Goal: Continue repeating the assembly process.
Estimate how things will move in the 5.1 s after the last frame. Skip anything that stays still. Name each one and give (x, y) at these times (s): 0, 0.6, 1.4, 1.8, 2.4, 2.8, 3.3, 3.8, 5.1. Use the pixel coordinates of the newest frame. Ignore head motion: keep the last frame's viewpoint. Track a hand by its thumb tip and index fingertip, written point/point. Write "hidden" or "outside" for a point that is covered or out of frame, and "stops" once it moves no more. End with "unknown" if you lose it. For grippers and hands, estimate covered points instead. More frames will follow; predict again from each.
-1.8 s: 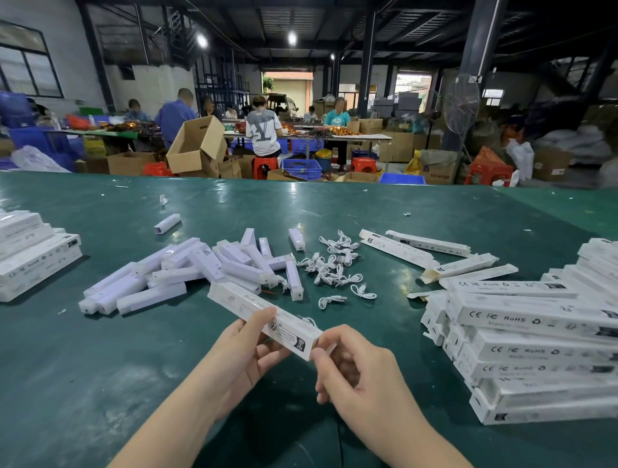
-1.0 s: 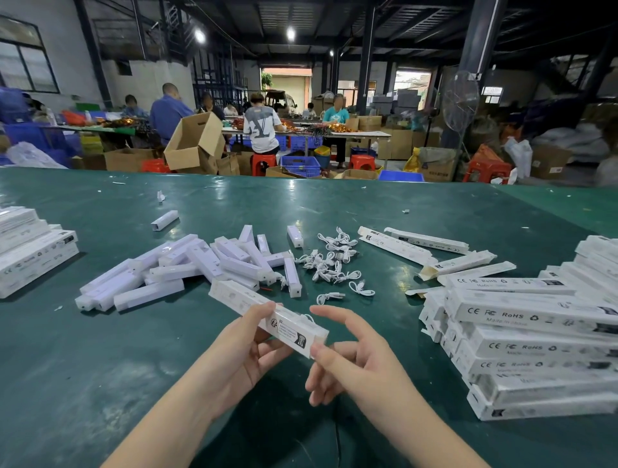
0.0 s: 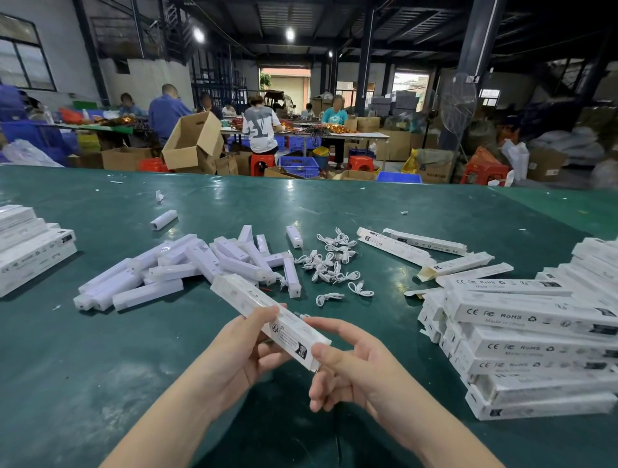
white printed product box: (271, 320) (286, 329) (247, 320) (239, 316) (249, 315) (253, 301) (248, 320) (247, 327) (254, 334)
white LED light bar: (292, 275) (292, 275) (292, 275) (289, 272) (301, 323) (329, 319) (348, 289) (335, 316) (314, 322)
left hand: (277, 308)/(291, 308) (293, 319)/(316, 330) (265, 315)/(265, 314) (249, 304)/(260, 308) (257, 294)/(261, 304) (260, 313)/(257, 301) (269, 321)/(260, 325) (259, 333)/(259, 323) (267, 342)/(268, 343)
right hand: (309, 352)/(301, 323) (314, 364)/(323, 294) (299, 333)/(296, 306) (278, 295)/(286, 274) (324, 332)/(310, 317) (343, 320)/(331, 310) (371, 294)/(364, 284) (350, 314)/(340, 315) (333, 314)/(326, 314)

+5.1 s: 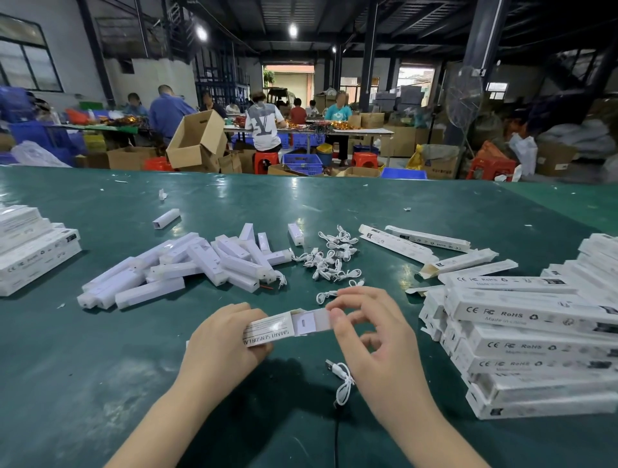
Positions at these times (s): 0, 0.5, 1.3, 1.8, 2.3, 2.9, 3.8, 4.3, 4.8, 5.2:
white printed product box: (253, 333) (223, 308) (264, 357) (265, 355) (258, 350) (260, 337) (263, 344) (262, 345) (260, 343) (257, 342)
coiled white USB cable: (342, 382) (342, 382) (313, 346) (302, 347) (322, 324) (342, 304) (330, 324) hidden hidden hidden
left hand: (266, 341)/(267, 341) (255, 298)/(253, 301) (309, 349)/(314, 347) (303, 352)/(308, 344) (296, 326)/(304, 323) (274, 342)/(275, 336) (283, 351)/(289, 345) (282, 354)/(286, 344) (273, 356)/(280, 343) (271, 350)/(277, 339)
right hand: (330, 313)/(324, 313) (335, 334)/(326, 333) (317, 337)/(315, 327) (289, 377)/(291, 320) (312, 333)/(320, 317) (343, 310)/(346, 300) (317, 330)/(328, 321) (317, 328)/(316, 333) (325, 330)/(314, 332) (321, 334)/(304, 319)

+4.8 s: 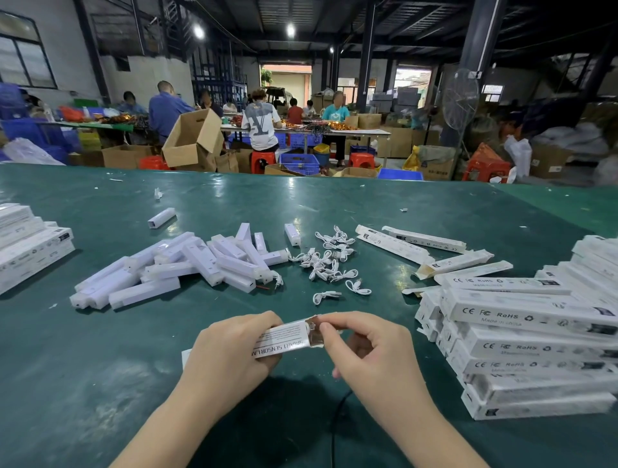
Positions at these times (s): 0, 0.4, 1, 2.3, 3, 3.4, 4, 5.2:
left hand: (268, 357)/(275, 344) (266, 352)/(273, 340) (268, 350)/(274, 338) (271, 345)/(273, 338) (281, 356)/(280, 347) (276, 353)/(279, 344) (283, 355)/(280, 345) (297, 354)/(294, 333)
right hand: (321, 331)/(309, 333) (317, 335)/(300, 321) (325, 344)/(306, 310) (289, 354)/(287, 315) (304, 333)/(295, 314) (312, 330)/(300, 310) (308, 337)/(307, 292) (293, 343)/(311, 283)

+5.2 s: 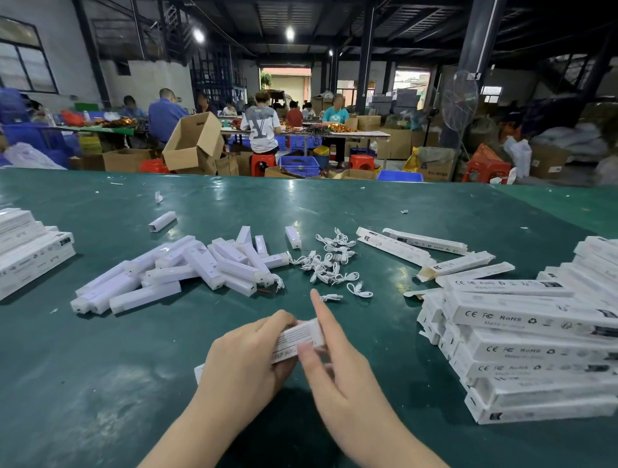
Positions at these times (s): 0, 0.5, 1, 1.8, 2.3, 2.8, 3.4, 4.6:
white printed product box: (261, 351) (290, 312) (297, 322) (533, 288) (532, 292) (513, 292) stops
left hand: (299, 358)/(295, 337) (276, 309)/(257, 274) (294, 319)/(277, 299) (290, 322)/(304, 320) (301, 335)/(309, 335) (308, 344)/(311, 359) (308, 344)/(309, 362) (322, 340)/(322, 360)
right hand: (295, 348)/(312, 286) (348, 310)/(350, 277) (315, 332)/(307, 295) (491, 279)/(478, 270) (473, 283)/(468, 283) (411, 220)/(389, 228) (448, 290)/(426, 284) (451, 267)/(442, 270)

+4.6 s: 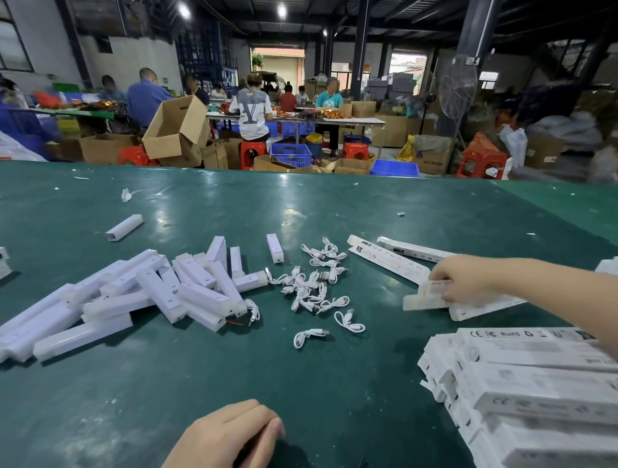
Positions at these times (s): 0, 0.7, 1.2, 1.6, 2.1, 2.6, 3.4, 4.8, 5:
bunch of flat white cartons: (464, 294) (474, 295) (460, 279) (450, 288) (344, 278) (342, 347) (329, 446) stops
white printed product box: hidden hidden hidden hidden hidden (256, 373) (220, 380) (186, 397) (191, 401)
left hand: (278, 420)/(278, 447) (264, 403)/(267, 426) (264, 402)/(262, 426) (261, 404)/(255, 426) (242, 390)/(244, 415) (237, 400)/(244, 368) (253, 437)/(240, 388) (203, 365)/(230, 367) (213, 364)/(224, 370)
right hand: (448, 293)/(437, 297) (472, 316)/(446, 283) (437, 289)/(440, 271) (433, 298)/(434, 279) (385, 276)/(381, 269) (345, 306)/(288, 287) (231, 418)/(212, 407) outside/(230, 448) outside/(217, 429)

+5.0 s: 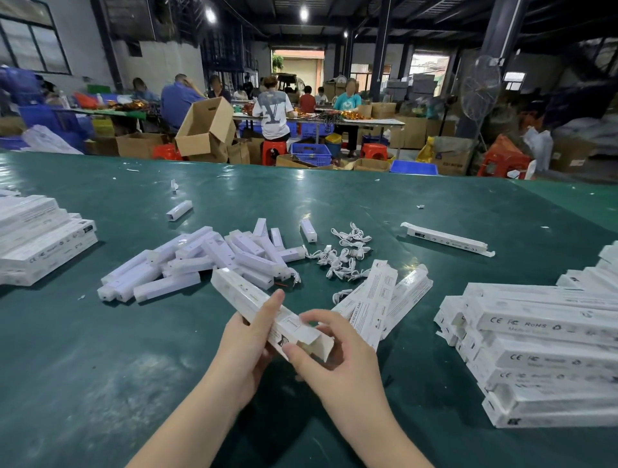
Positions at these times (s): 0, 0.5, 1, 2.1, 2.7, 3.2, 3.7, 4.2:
white printed product box: (270, 313) (258, 318) (246, 322) (238, 314) (245, 316) (269, 324) (272, 324) (250, 313)
left hand: (284, 290)/(284, 304) (278, 295)/(285, 306) (273, 299)/(265, 307) (260, 295)/(265, 300) (268, 301)/(275, 301) (294, 320)/(289, 320) (302, 323)/(286, 328) (274, 304)/(262, 312)
right hand: (282, 354)/(293, 325) (280, 356)/(294, 357) (266, 375)/(263, 370) (274, 372)/(265, 374) (272, 361)/(290, 357) (252, 399)/(297, 344) (251, 410)/(289, 308) (300, 354)/(318, 326)

